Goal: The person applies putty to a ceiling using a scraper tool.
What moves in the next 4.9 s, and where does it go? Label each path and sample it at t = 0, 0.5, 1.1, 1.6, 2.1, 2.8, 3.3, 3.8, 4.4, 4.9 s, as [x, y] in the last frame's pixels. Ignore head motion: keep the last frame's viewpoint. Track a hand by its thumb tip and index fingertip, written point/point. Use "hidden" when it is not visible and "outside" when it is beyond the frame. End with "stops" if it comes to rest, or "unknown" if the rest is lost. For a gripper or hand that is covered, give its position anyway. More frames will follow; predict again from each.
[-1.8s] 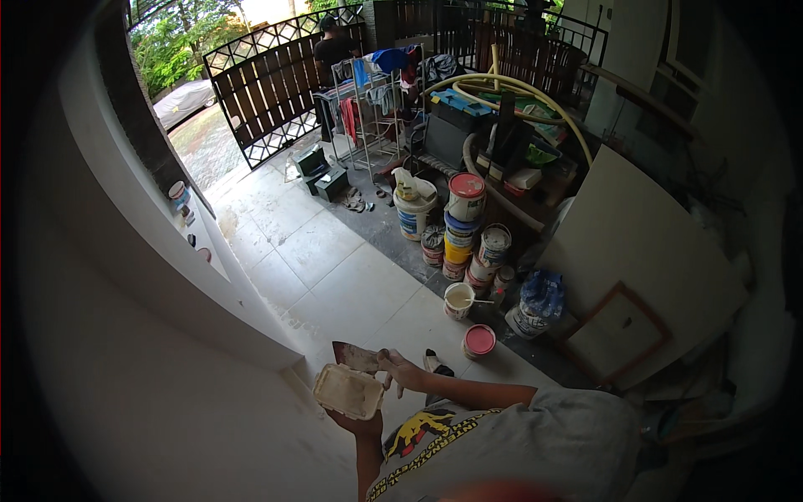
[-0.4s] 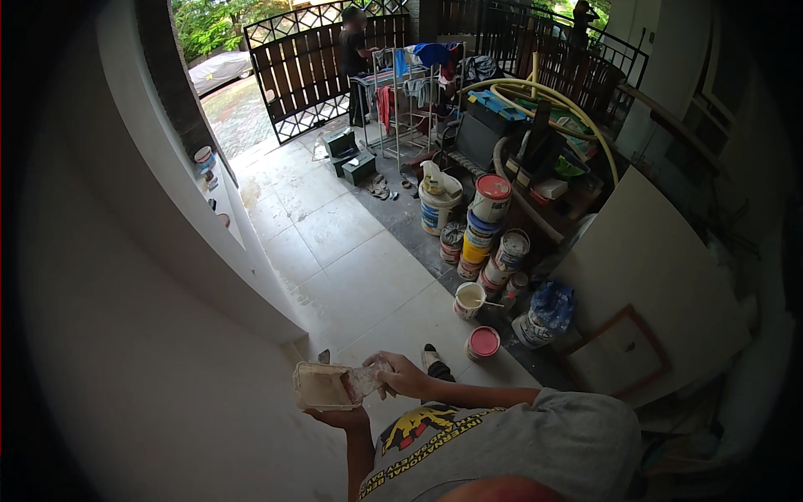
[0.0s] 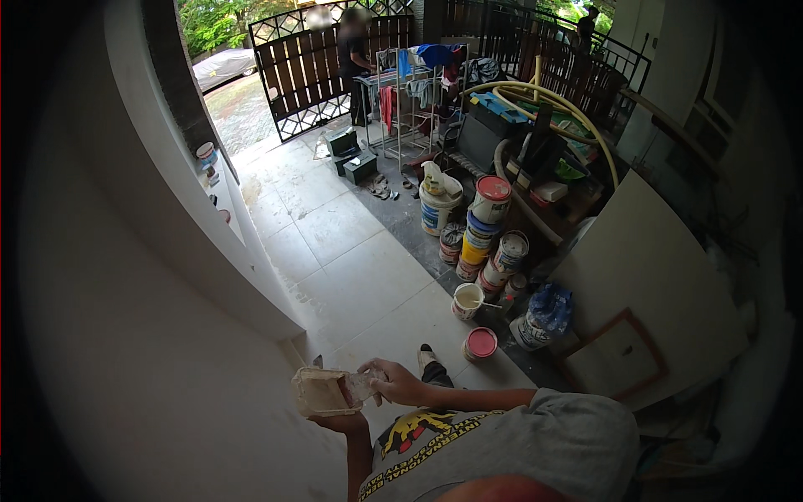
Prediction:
white plastic putty container: [324, 392] [328, 392] [332, 399] [332, 397] [329, 389] [324, 385] [313, 417] [315, 379] [337, 364] [350, 392]
red-tipped putty scraper: [361, 387] [367, 385] [369, 391] [372, 386] [370, 379] [362, 372] [337, 394] [341, 356] [372, 336] [391, 368]
gray piece of sandpaper: [317, 360] [324, 361] [323, 367] [323, 364] [324, 357] [323, 356] [306, 387] [314, 349] hidden hidden
left hand: [303, 415]/[304, 380] [307, 414]/[310, 376] [316, 423]/[317, 384] [317, 422]/[319, 380] [312, 412]/[316, 371] [305, 406]/[307, 368] [301, 443]/[295, 406] [298, 402]/[297, 367] [311, 383]/[317, 353] [329, 410]/[333, 381]
right hand: [370, 382]/[360, 374] [379, 382]/[369, 373] [381, 387]/[370, 378] [383, 382]/[374, 375] [382, 374]/[371, 365] [377, 367]/[365, 359] [351, 392]/[337, 383] [355, 354]/[343, 345] [387, 335]/[378, 326] [409, 359]/[396, 357]

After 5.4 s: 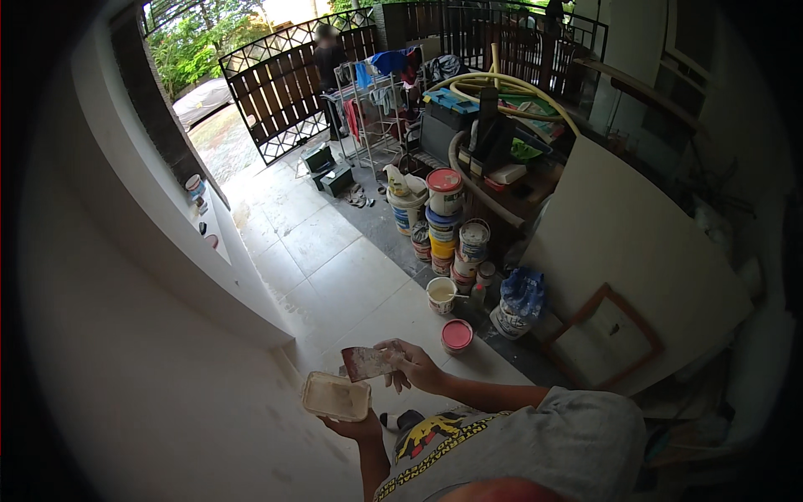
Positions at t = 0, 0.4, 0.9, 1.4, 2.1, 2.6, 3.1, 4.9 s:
white plastic putty container: [336, 397] [416, 403] [442, 386] [463, 383] [468, 456] outside outside outside
red-tipped putty scraper: [370, 363] [449, 374] [501, 355] [518, 363] [531, 403] outside outside hidden
gray piece of sandpaper: [343, 370] hidden hidden hidden [486, 430] outside outside outside
left hand: [315, 416]/[318, 388] [398, 415]/[395, 386] [417, 397]/[431, 372] [438, 393]/[459, 368] [452, 477]/[458, 447] outside outside outside
right hand: [389, 353]/[376, 351] [472, 364]/[456, 361] [524, 350]/[507, 346] [540, 357]/[523, 354] [555, 392]/[537, 391] outside outside unknown

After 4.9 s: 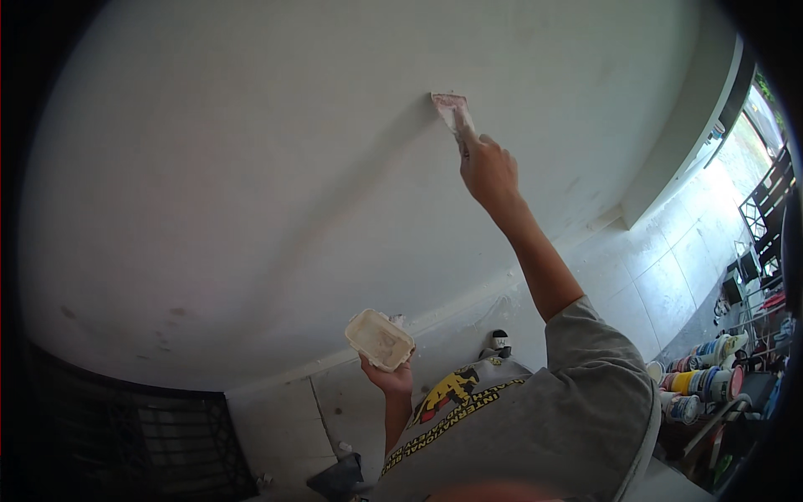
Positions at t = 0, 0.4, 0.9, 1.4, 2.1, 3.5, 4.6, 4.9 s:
white plastic putty container: [379, 340] [382, 335] [385, 332] [383, 333] [381, 340] [383, 334] [409, 331] [438, 325]
red-tipped putty scraper: [457, 118] [444, 118] [438, 122] [441, 122] [494, 73] [454, 144] [472, 390] [466, 381]
gray piece of sandpaper: [398, 320] [403, 315] [404, 312] [402, 314] [399, 320] [405, 318] [435, 330] [460, 337]
left hand: [359, 352]/[372, 330] [361, 347]/[374, 326] [364, 344]/[377, 323] [363, 347]/[375, 324] [362, 352]/[372, 331] [361, 347]/[376, 325] [382, 313]/[418, 316] [422, 305]/[450, 316]
right hand: [465, 145]/[465, 114] [457, 152]/[456, 120] [459, 150]/[454, 122] [462, 145]/[463, 131] [493, 75]/[499, 85] [474, 163]/[470, 159] [480, 393]/[470, 405] [463, 389]/[455, 392]

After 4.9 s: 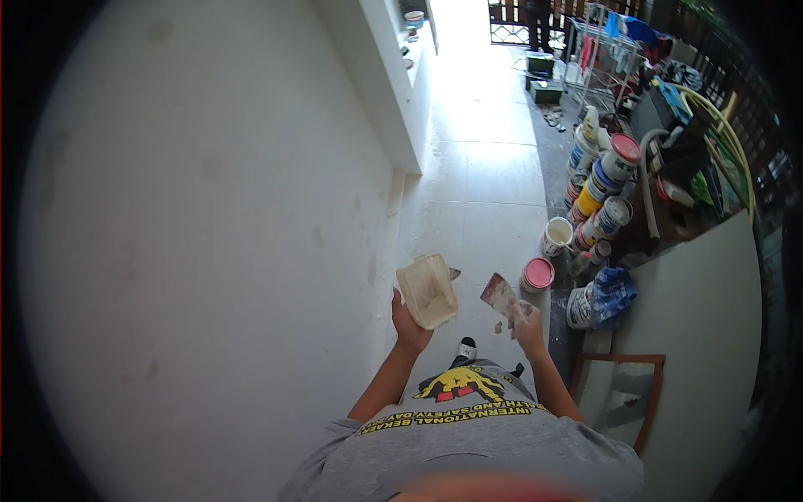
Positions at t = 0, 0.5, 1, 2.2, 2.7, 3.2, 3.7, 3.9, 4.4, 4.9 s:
white plastic putty container: [427, 291] [443, 273] [457, 267] [554, 322] [506, 308] [428, 278] [402, 256] [353, 245] [285, 249] [350, 243]
red-tipped putty scraper: [502, 297] [536, 283] [523, 321] [578, 371] [559, 362] [482, 301] [685, 98] hidden [313, 225] [366, 253]
gray piece of sandpaper: [453, 274] [470, 273] [484, 282] hidden hidden [454, 289] [433, 257] [379, 241] [306, 240] hidden
left hand: [394, 291]/[424, 276] [418, 261]/[449, 258] [436, 243]/[473, 254] [543, 288]/[567, 312] [491, 281]/[522, 303] [408, 256]/[445, 266] [374, 238]/[410, 239] [329, 232]/[360, 227] [264, 243]/[291, 233] [328, 230]/[361, 230]
right hand: [510, 304]/[507, 318] [530, 294]/[521, 305] [517, 329]/[502, 337] [562, 388]/[551, 393] [542, 382]/[538, 386] [476, 326]/[476, 330] [668, 132]/[667, 143] outside [313, 235]/[317, 239] [362, 266]/[369, 269]

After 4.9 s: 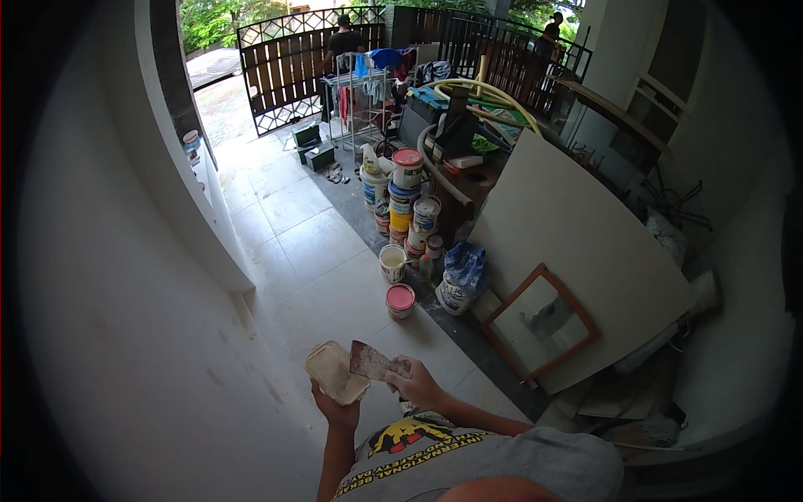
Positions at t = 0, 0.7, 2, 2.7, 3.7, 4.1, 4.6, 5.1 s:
white plastic putty container: [335, 373] [379, 345] [353, 500] outside [338, 464] [319, 440] [317, 399] [308, 374]
red-tipped putty scraper: [374, 364] [416, 339] [435, 382] [376, 475] [360, 449] [353, 428] [346, 391] [331, 361]
gray piece of sandpaper: hidden hidden [359, 476] [356, 481] hidden hidden hidden [318, 342]
left hand: [311, 378]/[330, 359] [357, 347]/[376, 327] outside/[333, 484] outside/[328, 497] [322, 486]/[322, 459] [298, 454]/[304, 425] [292, 408]/[305, 381] [288, 383]/[288, 358]
right hand: [382, 372]/[385, 371] [425, 346]/[427, 347] [456, 396]/[458, 386] [393, 479]/[394, 476] [375, 454]/[380, 459] [367, 425]/[373, 434] [363, 388]/[365, 397] [347, 356]/[351, 362]

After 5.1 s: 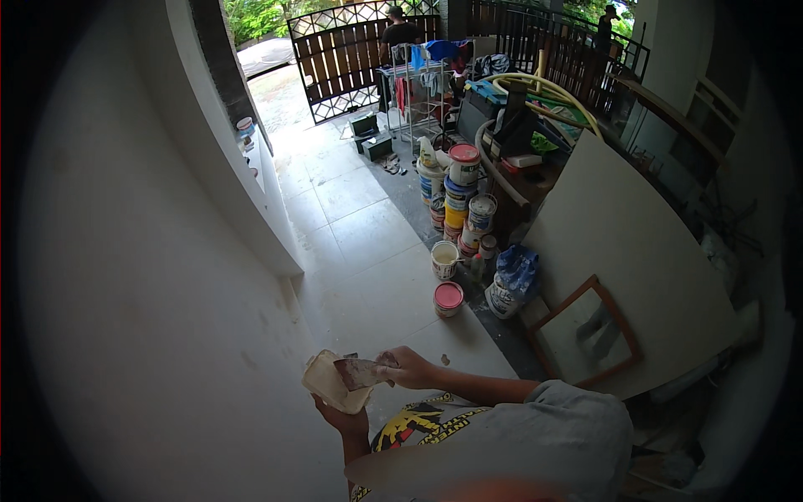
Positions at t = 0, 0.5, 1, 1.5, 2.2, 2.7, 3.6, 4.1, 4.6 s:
white plastic putty container: [336, 383] [320, 407] [264, 463] [287, 475] outside outside outside outside outside
red-tipped putty scraper: [360, 373] [350, 393] [302, 423] [316, 433] [355, 468] outside [364, 494] [314, 467] [286, 453]
gray piece of sandpaper: [350, 355] [327, 377] [224, 418] [227, 440] [258, 483] outside outside outside [249, 479]
left hand: [316, 390]/[321, 366] [314, 418]/[301, 401] [280, 489]/[246, 462] [283, 484]/[247, 454] outside/[284, 491] outside outside outside outside
right hand: [375, 370]/[379, 375] [363, 390]/[367, 394] [319, 409]/[330, 418] [328, 417]/[348, 429] [364, 450]/[388, 461] [419, 484]/[434, 486] [381, 477]/[361, 483] [339, 454]/[324, 457] [295, 432]/[314, 442]

